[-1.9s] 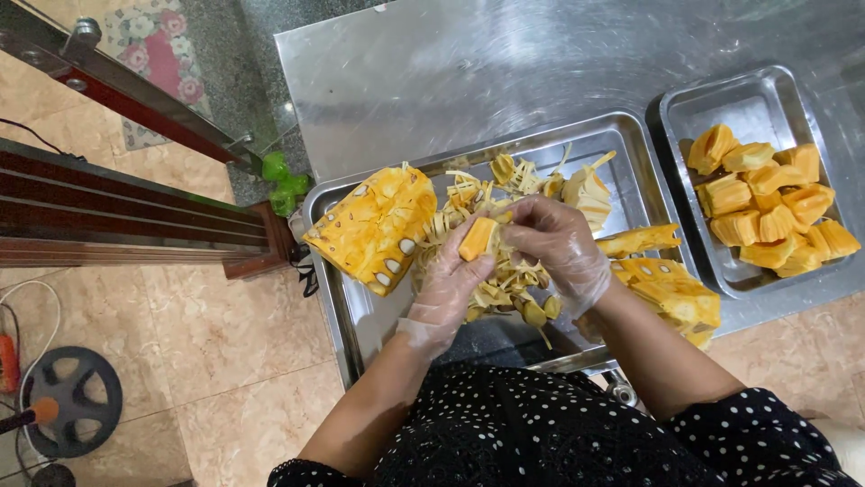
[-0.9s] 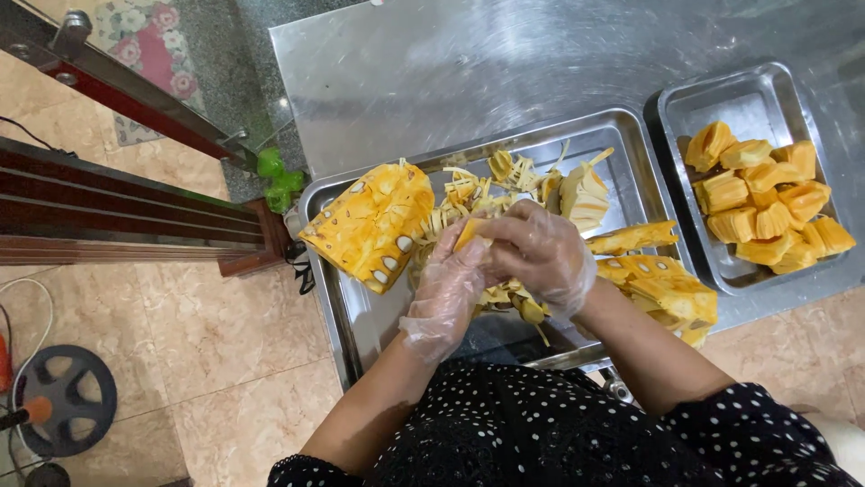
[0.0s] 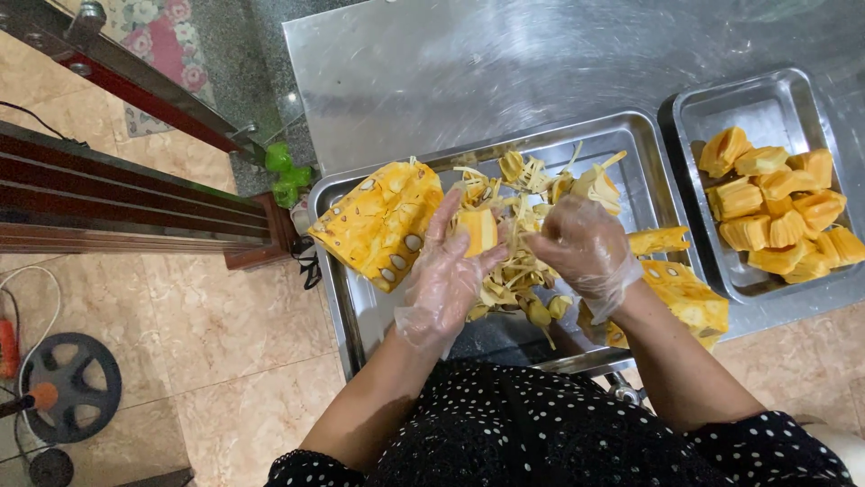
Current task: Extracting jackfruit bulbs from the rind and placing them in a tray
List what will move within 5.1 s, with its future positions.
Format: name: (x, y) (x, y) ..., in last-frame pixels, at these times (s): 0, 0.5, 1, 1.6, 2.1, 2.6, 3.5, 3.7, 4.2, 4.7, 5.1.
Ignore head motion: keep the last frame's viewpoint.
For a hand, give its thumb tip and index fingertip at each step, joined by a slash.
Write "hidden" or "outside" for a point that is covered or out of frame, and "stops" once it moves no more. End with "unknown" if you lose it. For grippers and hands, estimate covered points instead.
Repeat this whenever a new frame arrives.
yellow jackfruit bulb: (476, 231) (487, 245) (483, 244) (514, 242) (482, 238) (482, 243) (488, 250) (487, 256) (468, 237) (488, 231) (491, 239)
left hand: (466, 230)/(459, 191) (490, 275)/(452, 187) (496, 272)/(448, 187) (497, 276)/(450, 193) (462, 224)/(474, 201) (480, 226)/(482, 206) (479, 229)/(489, 218) (477, 236)/(485, 226) (452, 215)/(470, 206) (469, 212)/(487, 199) (489, 211)/(497, 197)
right hand: (534, 238)/(539, 234) (512, 239)/(517, 243) (512, 241)/(510, 242) (526, 244)/(522, 215) (485, 242)/(486, 216) (482, 233)/(489, 218) (485, 244)/(498, 237) (498, 246)/(496, 233) (529, 232)/(536, 231) (494, 246)/(505, 229) (496, 253)/(500, 233)

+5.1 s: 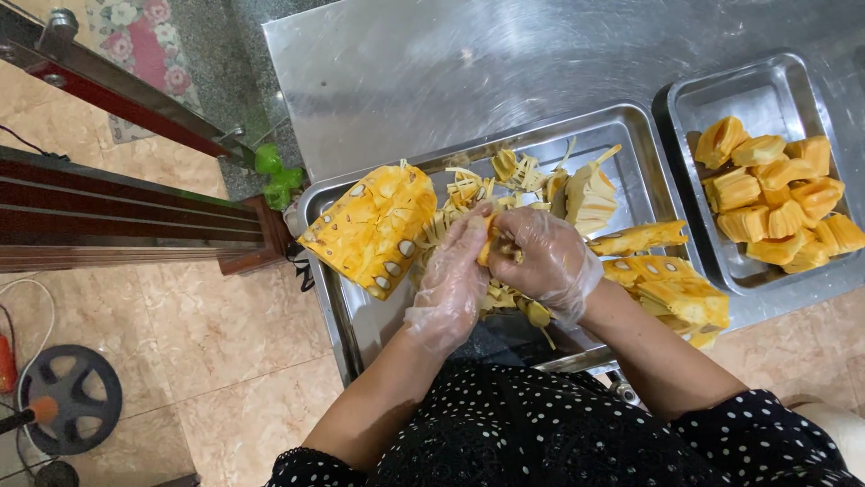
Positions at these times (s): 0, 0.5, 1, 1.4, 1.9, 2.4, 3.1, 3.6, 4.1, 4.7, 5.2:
yellow jackfruit bulb: (487, 241) (482, 241) (472, 267) (464, 256) (510, 271) (799, 142) (781, 142) stops
narrow jackfruit slice: (638, 238) (638, 238) (638, 238) (638, 238) (638, 238) (638, 238) (638, 238) (627, 245) (647, 250) (597, 254) (578, 276)
left hand: (483, 214)/(491, 198) (472, 221)/(478, 208) (462, 251)/(491, 238) (441, 252)/(462, 217) (505, 259)/(481, 193) (452, 235)/(466, 206) (442, 251)/(456, 231) (435, 275)/(446, 251) (505, 290)/(509, 272) (543, 251)/(532, 231) (600, 331)/(519, 221)
right hand: (492, 254)/(495, 233) (499, 254)/(491, 248) (530, 250)/(540, 232) (518, 244)/(515, 220) (518, 277)/(504, 245) (798, 154)/(815, 130) (770, 156)/(768, 157) (643, 253)/(620, 233) (678, 235)/(657, 213) (618, 283)/(592, 197) (600, 311)/(565, 245)

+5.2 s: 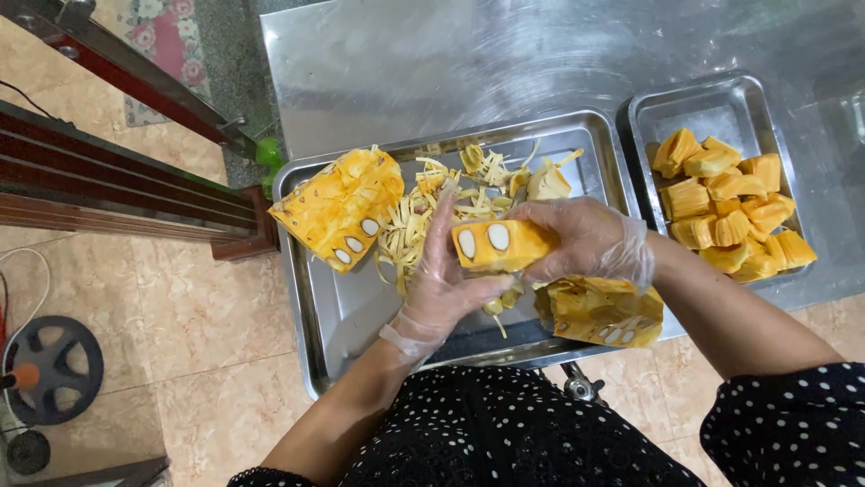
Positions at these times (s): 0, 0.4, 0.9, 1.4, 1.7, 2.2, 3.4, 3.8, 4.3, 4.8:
narrow jackfruit slice: (503, 245) (463, 235) (468, 243) (449, 257) stops
jackfruit bulb with pale fibers: hidden hidden (410, 212) (423, 230) (430, 238) (432, 230) (419, 224) (423, 221) (425, 224) (421, 235)
left hand: (516, 294)/(453, 191) (472, 256)/(416, 193) (392, 226)/(394, 181) (426, 261)/(406, 190) (436, 281)/(425, 198) (442, 272)/(429, 204) (421, 250)/(417, 184) (441, 254)/(416, 200) (450, 252)/(417, 204) (409, 252)/(427, 203)
right hand: (528, 284)/(503, 224) (472, 269)/(473, 213) (455, 285)/(473, 221) (454, 227)/(453, 218) (464, 230)/(471, 220) (462, 224)/(460, 202) (467, 215)/(479, 211) (437, 246)/(447, 232) (433, 243)/(448, 234) (470, 216)/(486, 214)

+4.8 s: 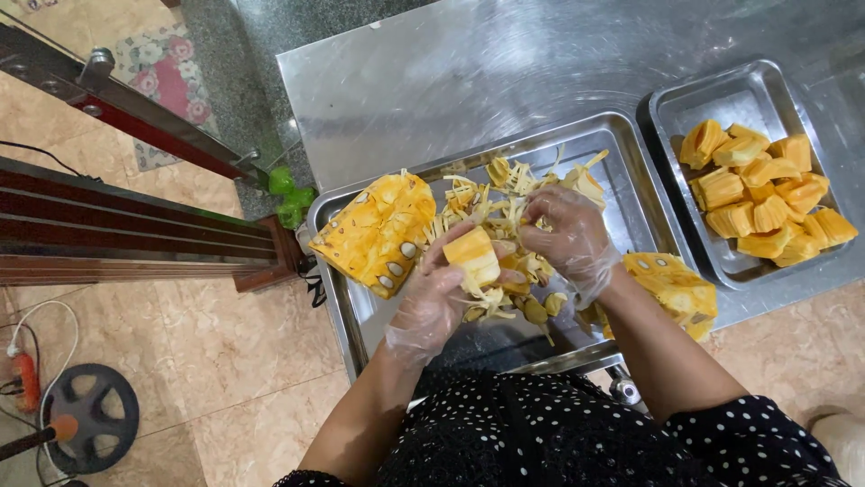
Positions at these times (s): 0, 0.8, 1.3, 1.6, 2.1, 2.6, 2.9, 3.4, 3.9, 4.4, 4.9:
jackfruit bulb with pale fibers: (473, 257) (470, 260) (471, 260) (473, 259) (476, 257) (478, 264) (480, 270) (454, 246) (444, 234) (444, 234) (458, 236)
left hand: (465, 276)/(473, 223) (449, 270)/(466, 235) (456, 269)/(475, 237) (456, 261)/(477, 238) (466, 257)/(484, 247) (458, 263)/(477, 232) (463, 257)/(481, 244) (426, 228)/(447, 219) (404, 217)/(439, 212) (403, 219)/(433, 215) (430, 228)/(439, 202)
right hand: (513, 231)/(528, 228) (494, 264)/(494, 249) (495, 264)/(501, 258) (497, 266)/(501, 258) (500, 263)/(501, 256) (504, 263)/(507, 261) (504, 264)/(502, 264) (519, 250)/(516, 247) (491, 250)/(504, 248) (494, 249)/(520, 223) (474, 255)/(486, 244)

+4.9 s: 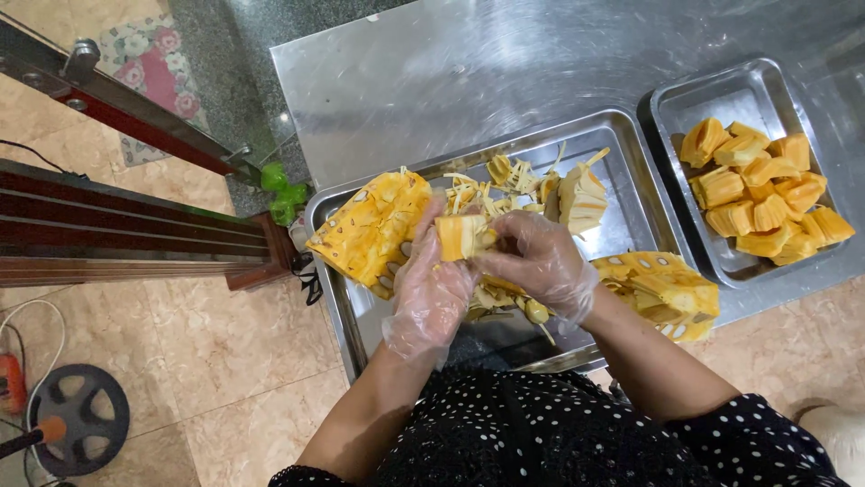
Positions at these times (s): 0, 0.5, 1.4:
left hand: (433, 229)/(442, 202) (446, 239)/(444, 224) (449, 265)/(447, 210)
right hand: (477, 256)/(490, 245) (479, 252)/(490, 243) (506, 249)/(512, 240)

